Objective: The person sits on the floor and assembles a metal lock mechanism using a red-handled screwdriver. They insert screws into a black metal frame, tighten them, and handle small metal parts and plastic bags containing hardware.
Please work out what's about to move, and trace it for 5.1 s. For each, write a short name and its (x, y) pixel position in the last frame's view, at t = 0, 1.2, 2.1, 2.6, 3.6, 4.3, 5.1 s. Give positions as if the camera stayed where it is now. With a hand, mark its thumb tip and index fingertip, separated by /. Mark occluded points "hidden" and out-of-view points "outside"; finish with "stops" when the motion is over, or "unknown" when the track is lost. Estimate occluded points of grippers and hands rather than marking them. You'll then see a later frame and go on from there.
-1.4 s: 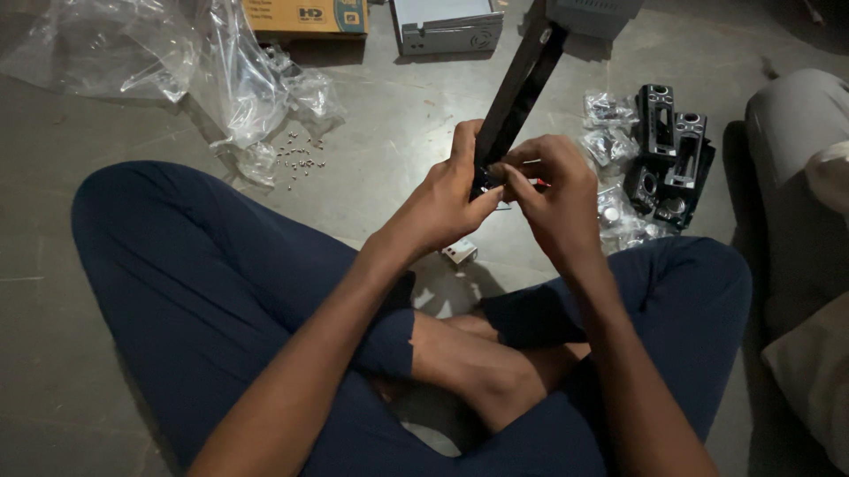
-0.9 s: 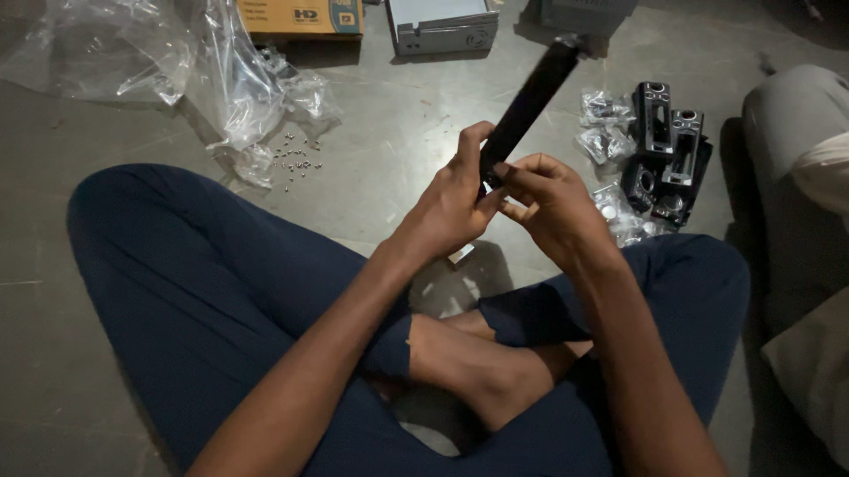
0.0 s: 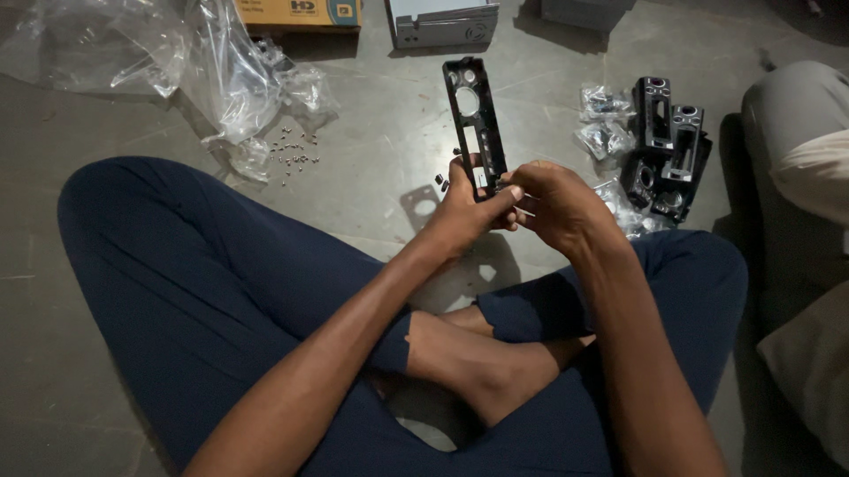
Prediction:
black faceplate frame: (475, 129) (451, 114) (455, 110) (455, 110) (463, 103) (472, 93) (484, 91)
red-handled screwdriver: hidden (549, 161) (518, 147) (520, 148) (522, 154) (517, 166) (498, 171)
left hand: (517, 191)/(484, 164) (500, 167)/(466, 152) (504, 163)/(463, 151) (502, 166)/(463, 151) (498, 170)/(456, 137) (486, 171)/(452, 118) (475, 169)/(451, 112)
right hand: (513, 176)/(516, 180) (536, 169)/(552, 152) (507, 156)/(523, 104) (508, 158)/(525, 105) (498, 152)/(530, 147) (501, 166)/(518, 176) (488, 176)/(509, 167)

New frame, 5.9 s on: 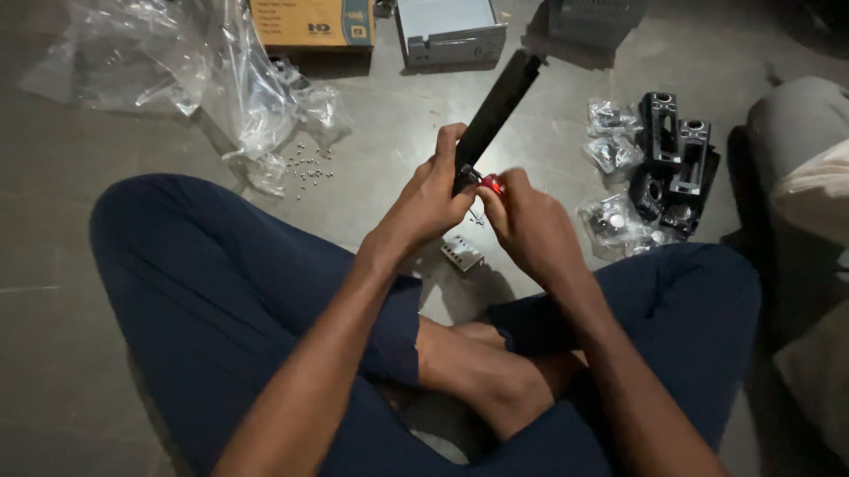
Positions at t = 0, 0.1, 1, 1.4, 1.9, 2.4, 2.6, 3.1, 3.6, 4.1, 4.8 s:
red-handled screwdriver: (492, 187) (490, 197) (501, 188) (488, 196) (488, 189) (484, 182) (485, 187) (486, 180) (479, 185) (477, 178) (480, 177)
left hand: (474, 183)/(463, 130) (478, 185)/(467, 130) (474, 186)/(463, 126) (470, 184)/(467, 129) (472, 182)/(466, 123) (473, 182)/(464, 123) (473, 183)/(466, 124) (469, 182)/(464, 120) (465, 178)/(462, 119) (468, 175)/(460, 111) (462, 176)/(460, 120)
right hand: (480, 193)/(502, 187) (498, 177)/(484, 212) (486, 181)/(491, 189) (495, 171)/(476, 204) (477, 192)/(494, 187) (477, 188)/(497, 183) (475, 188)/(490, 182) (478, 190)/(496, 181) (503, 155)/(491, 211) (480, 168)/(478, 175) (470, 181)/(485, 183)

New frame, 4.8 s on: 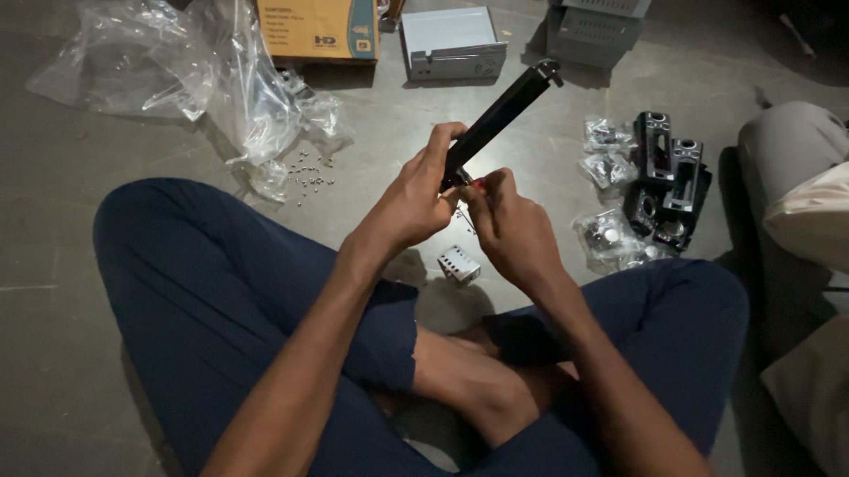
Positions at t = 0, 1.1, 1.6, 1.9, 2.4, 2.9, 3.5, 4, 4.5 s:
black faceplate frame: (496, 121) (504, 128) (504, 128) (498, 124) (500, 122) (506, 124) (445, 96) (470, 120) (481, 119)
red-handled screwdriver: (479, 187) (482, 197) (480, 188) (479, 194) (484, 184) (479, 195) (503, 203) (545, 197) (516, 216)
left hand: (462, 186)/(461, 132) (454, 192)/(469, 131) (462, 186)/(469, 130) (457, 189)/(465, 131) (465, 188)/(468, 127) (466, 188)/(475, 126) (471, 171)/(448, 134) (467, 157)/(472, 158) (478, 163)/(477, 157)
right hand: (469, 191)/(484, 193) (497, 174)/(476, 215) (469, 192)/(487, 190) (491, 176)/(476, 210) (474, 196)/(492, 186) (497, 173)/(478, 215) (510, 189)/(496, 197) (509, 189)/(518, 167) (490, 200)/(489, 177)

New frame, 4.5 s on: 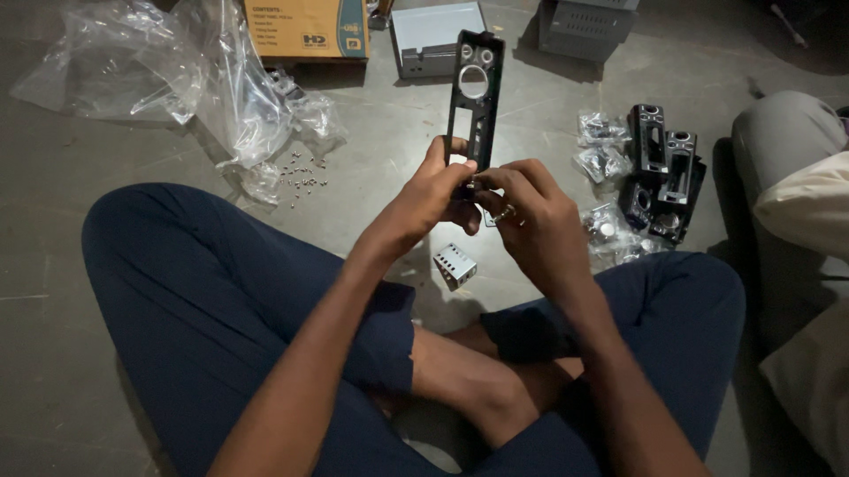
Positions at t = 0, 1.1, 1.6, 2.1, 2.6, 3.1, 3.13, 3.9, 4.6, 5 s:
black faceplate frame: (472, 114) (463, 115) (474, 109) (469, 106) (413, 92) (430, 109) (431, 109) (425, 99) (429, 126) (453, 125)
red-handled screwdriver: (509, 212) (508, 207) (533, 207) (539, 201) (513, 248) (515, 253) (515, 254) (521, 267) stops
left hand: (470, 160)/(469, 153) (460, 161)/(460, 152) (468, 161)/(473, 149) (465, 160)/(467, 146) (427, 147)/(419, 128) (444, 161)/(419, 114) (445, 161)/(421, 113) (445, 155)/(425, 101) (441, 174)/(397, 127) (449, 182)/(415, 127)
right hand: (483, 197)/(482, 173) (478, 190)/(475, 168) (499, 190)/(494, 164) (503, 187)/(505, 163) (507, 263)/(523, 241) (466, 232)/(468, 225) (466, 232)/(468, 225) (511, 173)/(504, 167) (489, 184)/(484, 177) (476, 190)/(474, 174)

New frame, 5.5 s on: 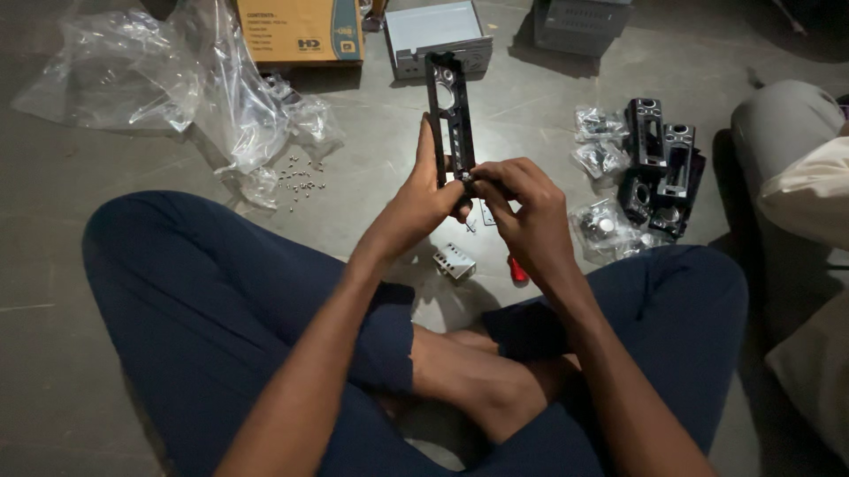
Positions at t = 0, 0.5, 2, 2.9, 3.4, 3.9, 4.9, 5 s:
left hand: (462, 185)/(421, 112) (466, 171)/(445, 127) (462, 174)/(453, 126) (462, 176)/(452, 123) (450, 164)/(436, 110) stops
right hand: (479, 187)/(477, 171) (484, 189)/(477, 167) (487, 190)/(480, 172) (491, 192)/(481, 173) (516, 169)/(507, 156) (507, 176)/(506, 166) (498, 182)/(491, 175) (492, 187)/(485, 178)

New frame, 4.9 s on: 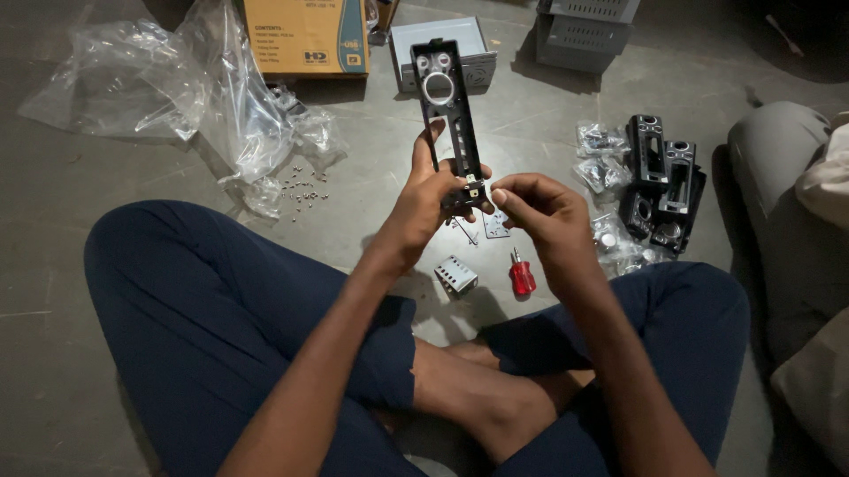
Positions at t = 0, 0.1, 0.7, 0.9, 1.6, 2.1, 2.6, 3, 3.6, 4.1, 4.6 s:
black faceplate frame: (448, 126) (445, 125) (440, 126) (440, 126) (451, 124) (437, 137) (426, 139) (424, 141) (430, 139) (431, 138) (445, 137)
red-handled screwdriver: (521, 274) (521, 274) (521, 274) (521, 274) (521, 274) (521, 274) (517, 254) (519, 184) (506, 187) (501, 189) (488, 215)
left hand: (457, 175)/(441, 123) (457, 176)/(441, 126) (464, 178)/(437, 129) (463, 178)/(436, 128) (469, 188)/(443, 129) (456, 180)/(439, 138) (445, 176)/(427, 137) (446, 179)/(424, 138) (452, 182)/(430, 137) (454, 185)/(433, 137) (456, 191)/(438, 142)
right hand: (498, 196)/(492, 189) (492, 201)/(486, 192) (487, 199)/(483, 191) (486, 197)/(483, 189) (496, 200)/(495, 204) (505, 195)/(503, 195) (515, 270)/(525, 252) (521, 190)/(527, 161) (501, 192)/(508, 165) (497, 197)/(504, 168) (482, 213)/(495, 220)

